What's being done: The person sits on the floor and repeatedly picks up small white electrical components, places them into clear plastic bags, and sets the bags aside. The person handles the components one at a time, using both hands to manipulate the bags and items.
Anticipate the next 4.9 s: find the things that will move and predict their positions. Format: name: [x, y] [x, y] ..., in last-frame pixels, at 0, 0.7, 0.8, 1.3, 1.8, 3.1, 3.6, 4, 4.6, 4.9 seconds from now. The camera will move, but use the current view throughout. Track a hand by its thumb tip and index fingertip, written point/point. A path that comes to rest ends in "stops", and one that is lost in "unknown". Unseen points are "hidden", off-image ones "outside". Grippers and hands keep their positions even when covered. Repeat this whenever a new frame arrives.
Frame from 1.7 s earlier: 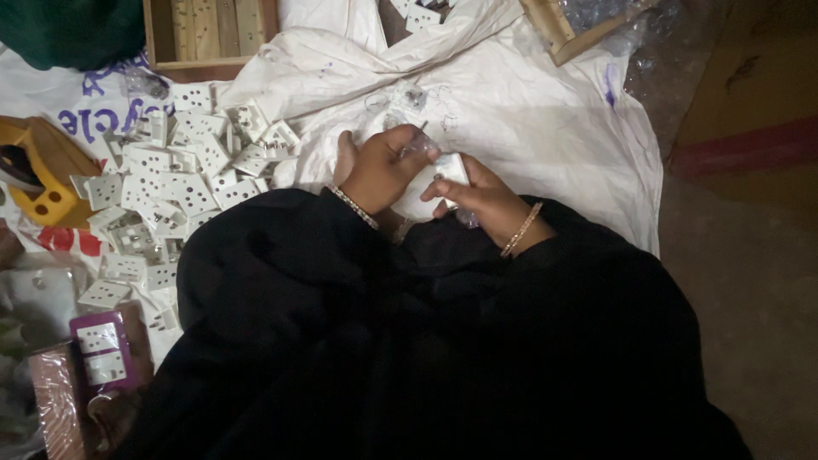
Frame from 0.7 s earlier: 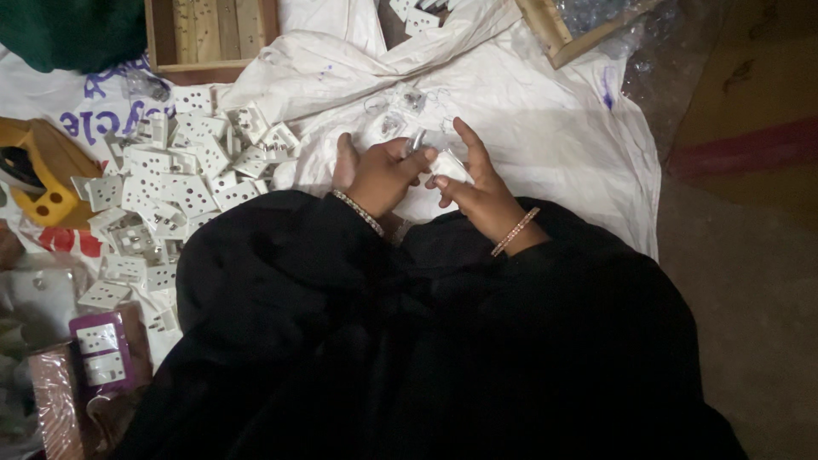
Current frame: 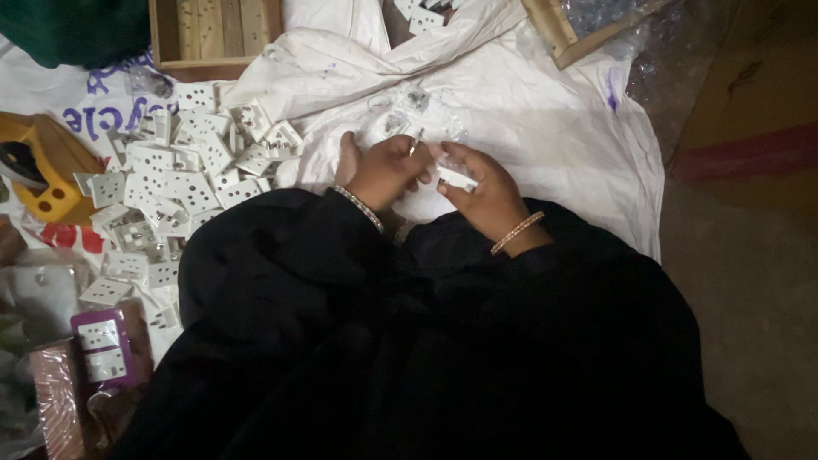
small screwdriver: [414, 146] hidden hidden hidden hidden [449, 166] hidden hidden hidden hidden
bunch of small clear plastic bags: hidden hidden [470, 174] [486, 172] hidden [483, 213] [486, 211] [479, 211] [476, 201] [484, 192]
left hand: [425, 156]/[424, 169] [261, 141]/[237, 112] [309, 136]/[292, 105] [404, 130]/[402, 125] [416, 141]/[412, 106] [469, 216]/[434, 169] [476, 208]/[441, 202] [473, 208]/[448, 205] [479, 181]/[448, 220] [471, 216]/[437, 190]
right hand: [439, 189]/[442, 145] [490, 169]/[474, 143] [486, 165]/[470, 161] [480, 183]/[476, 154] [476, 147]/[467, 153] [494, 148]/[472, 158] [502, 141]/[479, 154] [495, 138]/[463, 156] [492, 137]/[476, 140] [504, 132]/[471, 150]

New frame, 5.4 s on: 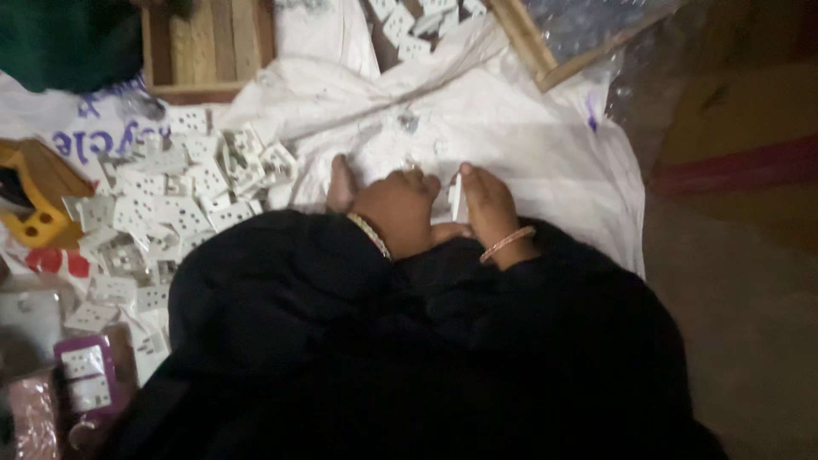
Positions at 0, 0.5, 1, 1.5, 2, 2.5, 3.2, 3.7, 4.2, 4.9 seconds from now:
white electrical socket: [458, 198] [458, 198] [443, 197] [449, 204] [458, 204] [476, 185] [465, 189] [472, 191] [477, 182] [465, 176]
small screwdriver: hidden hidden hidden hidden hidden hidden [450, 186] [446, 185] [443, 185] [424, 168]
bunch of small clear plastic bags: [470, 216] [465, 221] [461, 226] [461, 234] [466, 237] [470, 218] [462, 229] [474, 220] [476, 214] [475, 206]
left hand: [464, 235]/[425, 196] [465, 229]/[425, 226] [450, 188]/[426, 219] [455, 212]/[424, 226] [454, 207]/[438, 218] [457, 226]/[430, 229] [459, 212]/[454, 195] [423, 162]/[405, 155] [454, 194]/[450, 196] [454, 191]/[432, 178]
right hand: [467, 166]/[454, 186] [466, 168]/[462, 188] [459, 176]/[435, 179] [466, 176]/[443, 184] [476, 166]/[438, 188] [506, 148]/[462, 177] [482, 158]/[451, 188] [494, 149]/[464, 176] [501, 152]/[467, 168] [490, 152]/[468, 154]

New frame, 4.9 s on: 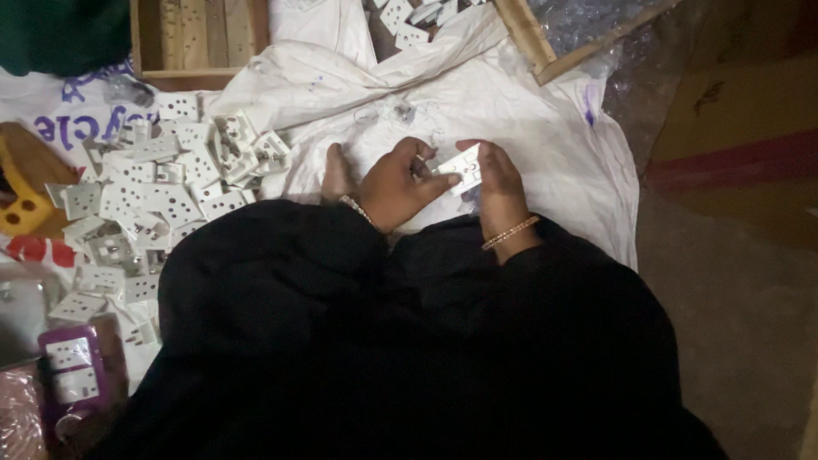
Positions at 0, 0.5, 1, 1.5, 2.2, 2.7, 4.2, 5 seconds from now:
white electrical socket: [461, 169] [448, 168] [454, 186] [458, 186] [455, 195] [455, 194] hidden hidden
small screwdriver: [421, 160] [415, 166] [433, 169] [429, 175] [424, 169] [429, 170] hidden hidden
bunch of small clear plastic bags: [470, 199] [465, 206] [465, 211] [473, 213] [470, 225] [470, 218] [467, 243] [475, 243]
left hand: [450, 183]/[428, 171] [430, 172]/[425, 164] [439, 178]/[433, 170] [435, 183]/[434, 177] [439, 179]/[431, 165] [448, 176]/[449, 159] [357, 167]/[336, 161] [464, 242]/[482, 210]
right hand: [487, 145]/[464, 147] [471, 153]/[454, 155] [460, 172]/[452, 157] [466, 176]/[450, 157] [460, 185]/[441, 140] [460, 167]/[454, 160] [489, 157]/[495, 138] [491, 151]/[496, 131]

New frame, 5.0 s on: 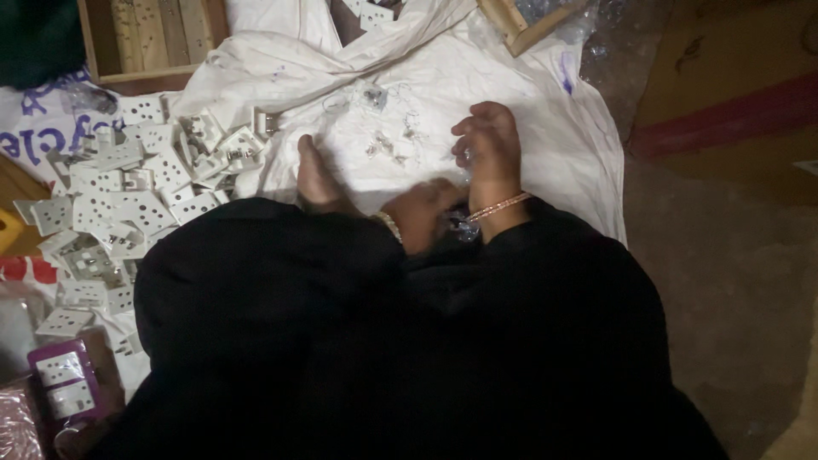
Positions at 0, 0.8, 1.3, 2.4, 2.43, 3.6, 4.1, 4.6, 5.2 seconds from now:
bunch of small clear plastic bags: [461, 225] [438, 179] [445, 167] [428, 157] [426, 155] [421, 159] [436, 153] [506, 80] hidden
left hand: [450, 225]/[466, 191] [431, 170]/[426, 162] [432, 160]/[432, 142] [416, 158]/[421, 138] [417, 158]/[422, 137] [414, 156]/[404, 157] [427, 165]/[427, 168] [409, 214]/[406, 189] [380, 191]/[370, 166]
right hand: [469, 130]/[473, 108] [443, 139]/[427, 138] [448, 159]/[451, 117] [430, 146]/[425, 140] [432, 147]/[428, 139] [409, 182]/[415, 132] [436, 161]/[429, 144] [501, 88]/[515, 71] [540, 11]/outside

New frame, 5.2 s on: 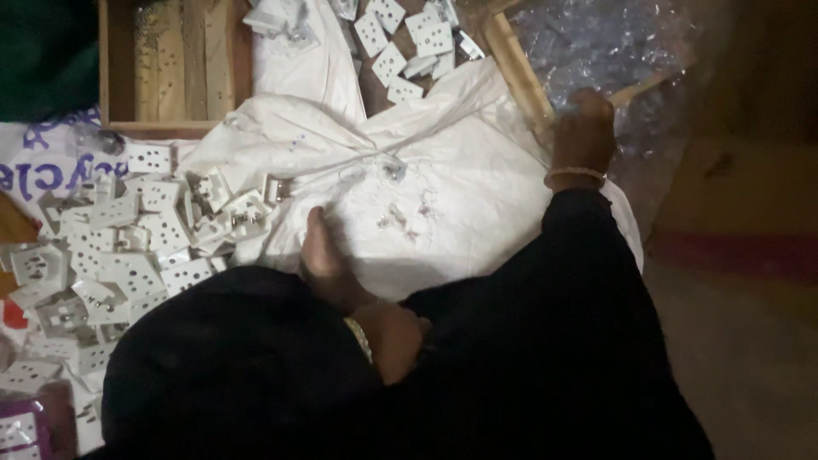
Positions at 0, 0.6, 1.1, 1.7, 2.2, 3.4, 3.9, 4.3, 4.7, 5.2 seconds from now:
white electrical socket: hidden hidden hidden hidden hidden hidden [547, 295] [506, 322] [341, 417] [448, 330]
left hand: [385, 263]/[378, 236] [362, 229]/[349, 206] [348, 214]/[334, 193] [334, 200]/[320, 179] [336, 206]/[317, 182] [407, 275]/[389, 254] [428, 305]/[410, 288] [451, 300]/[432, 280] [334, 240]/[352, 214] [424, 236]/[439, 213]
right hand: [570, 103]/[574, 85] [547, 101]/[554, 105] [522, 101]/[548, 95] [545, 110]/[571, 82] [403, 192]/[380, 180] [543, 278]/[542, 253] [537, 301]/[536, 276] [496, 315]/[498, 290] [336, 428]/[349, 412] [442, 324]/[429, 303]

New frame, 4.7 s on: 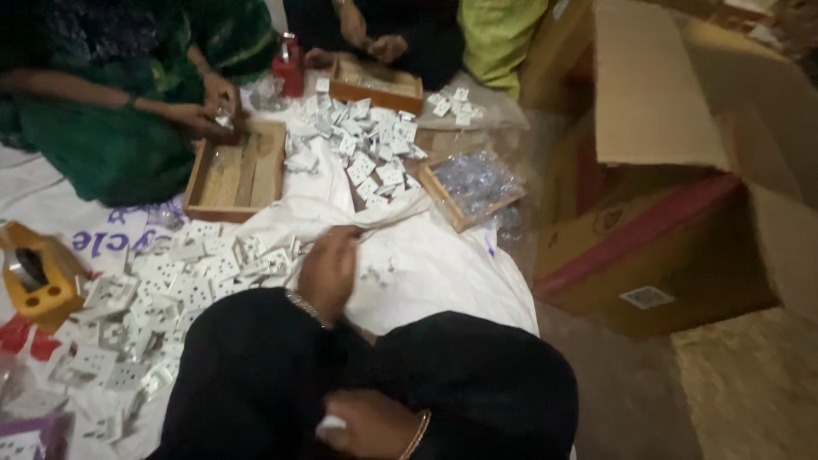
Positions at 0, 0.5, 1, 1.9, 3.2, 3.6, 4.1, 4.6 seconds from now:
white electrical socket: [332, 427] [416, 331] [406, 282] [423, 287] [425, 288] [419, 288] [422, 294] [417, 305]
left hand: [353, 240]/[361, 230] [399, 254]/[406, 244] [418, 284]/[407, 266] [423, 298]/[400, 280] [427, 299]/[413, 308] [432, 299]/[412, 325] [427, 309]/[405, 288] [423, 314]/[405, 308]
right hand: [329, 436]/[339, 424] [412, 327]/[402, 313] [410, 302]/[405, 272] [432, 263]/[418, 272] [435, 261]/[418, 274] [428, 265]/[421, 276] [423, 264]/[413, 286] [414, 276]/[408, 298]

